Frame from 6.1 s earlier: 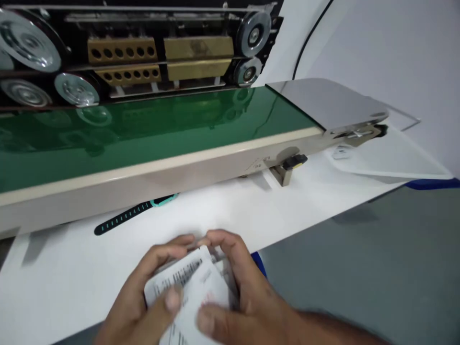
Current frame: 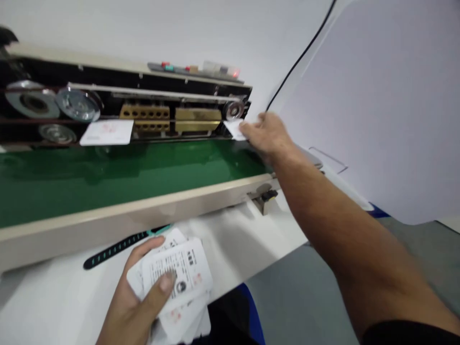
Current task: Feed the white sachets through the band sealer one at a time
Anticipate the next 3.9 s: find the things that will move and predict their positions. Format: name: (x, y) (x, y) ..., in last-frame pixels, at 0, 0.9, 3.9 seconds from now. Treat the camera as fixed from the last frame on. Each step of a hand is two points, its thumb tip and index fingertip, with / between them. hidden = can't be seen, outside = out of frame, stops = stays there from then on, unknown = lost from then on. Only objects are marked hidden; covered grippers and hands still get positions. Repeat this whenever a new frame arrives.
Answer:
stack of white sachets: (172, 287) (171, 294) (195, 272)
white sachet with red print: (236, 129) (202, 134) (202, 134)
white sachet with red print: (176, 272) (188, 266) (206, 128)
left hand: (169, 262)/(158, 243) (186, 271)/(161, 242) (204, 264)/(200, 240)
right hand: (243, 129)/(250, 122) (213, 249)/(208, 254) (193, 249)/(195, 236)

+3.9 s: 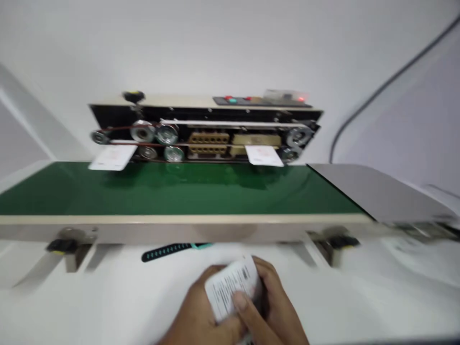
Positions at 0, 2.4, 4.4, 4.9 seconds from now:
stack of white sachets: (241, 311) (226, 318) hidden hidden
white sachet with red print: (232, 287) (296, 157) stops
white sachet with red print: hidden (226, 323) (360, 171) (328, 159)
left hand: (252, 307)/(247, 275) (226, 286)/(204, 260) unknown
right hand: (241, 283)/(241, 268) (306, 159)/(340, 139) (373, 175)/(364, 165) (330, 154)/(331, 150)

